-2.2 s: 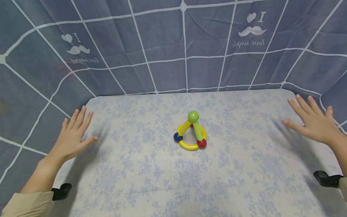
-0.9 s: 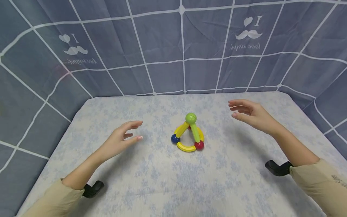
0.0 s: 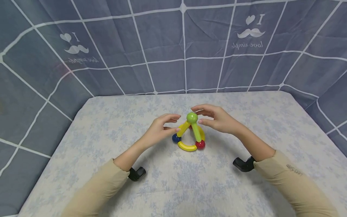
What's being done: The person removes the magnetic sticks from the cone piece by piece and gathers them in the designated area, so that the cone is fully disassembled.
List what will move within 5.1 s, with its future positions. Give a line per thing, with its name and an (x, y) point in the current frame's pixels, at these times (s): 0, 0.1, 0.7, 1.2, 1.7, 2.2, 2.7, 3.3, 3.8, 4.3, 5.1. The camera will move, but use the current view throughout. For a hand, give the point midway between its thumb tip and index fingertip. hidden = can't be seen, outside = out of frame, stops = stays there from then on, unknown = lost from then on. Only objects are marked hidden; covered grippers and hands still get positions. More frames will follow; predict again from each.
left hand: (178, 123) (180, 123) (187, 123) (187, 123) (187, 122) (187, 122) (187, 123) (187, 125) stops
right hand: (193, 117) (192, 118) (189, 120) (189, 120) (189, 121) (189, 121) (189, 122) (190, 123) (190, 123) (191, 121) (192, 116)

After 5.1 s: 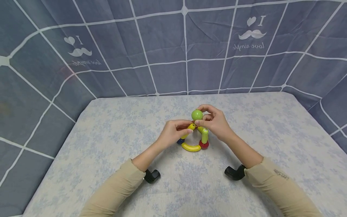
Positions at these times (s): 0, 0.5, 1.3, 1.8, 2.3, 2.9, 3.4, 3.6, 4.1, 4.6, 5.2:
green magnetic ball: (197, 115) (196, 114) (204, 110) (216, 109) (224, 107) (230, 107) (229, 107) stops
left hand: (191, 127) (192, 127) (193, 127) (193, 127) (193, 128) (191, 130) (189, 132) (189, 132) (189, 132) stops
right hand: (194, 117) (193, 115) (202, 112) (213, 110) (221, 108) (227, 106) stops

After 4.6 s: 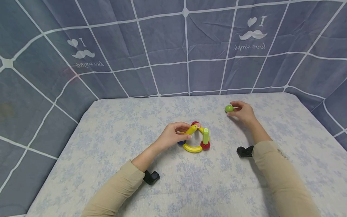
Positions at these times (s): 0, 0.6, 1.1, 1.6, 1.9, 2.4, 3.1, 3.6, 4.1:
left hand: (190, 133) (187, 133) (183, 133) stops
right hand: (228, 109) (229, 108) (217, 123) (208, 138) (206, 139) (203, 141) (203, 139) stops

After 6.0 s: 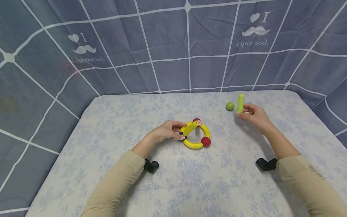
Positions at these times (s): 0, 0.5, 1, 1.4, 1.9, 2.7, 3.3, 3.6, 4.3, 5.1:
right hand: (238, 109) (240, 109) (238, 108) (237, 109) (238, 109) (228, 112) (205, 122) (199, 123) (195, 123) (195, 119)

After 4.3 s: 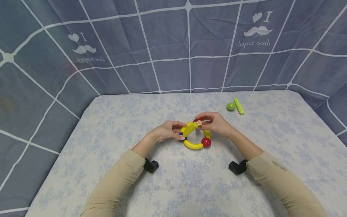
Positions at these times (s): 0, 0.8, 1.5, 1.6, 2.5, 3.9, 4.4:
salmon orange magnetic stick: (200, 122) (198, 117) (197, 108) (197, 108) (197, 105) (242, 96) (246, 104)
right hand: (195, 123) (195, 119) (194, 114) (194, 114) (196, 111) (240, 101) (247, 107)

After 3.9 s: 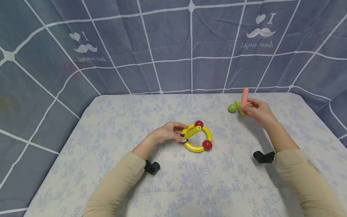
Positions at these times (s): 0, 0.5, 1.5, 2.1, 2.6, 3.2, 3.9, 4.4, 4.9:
salmon orange magnetic stick: (245, 98) (248, 106) (248, 108) stops
right hand: (242, 102) (249, 109) (250, 109) (247, 111) (247, 111) (250, 109) (213, 122) (196, 131) (190, 134)

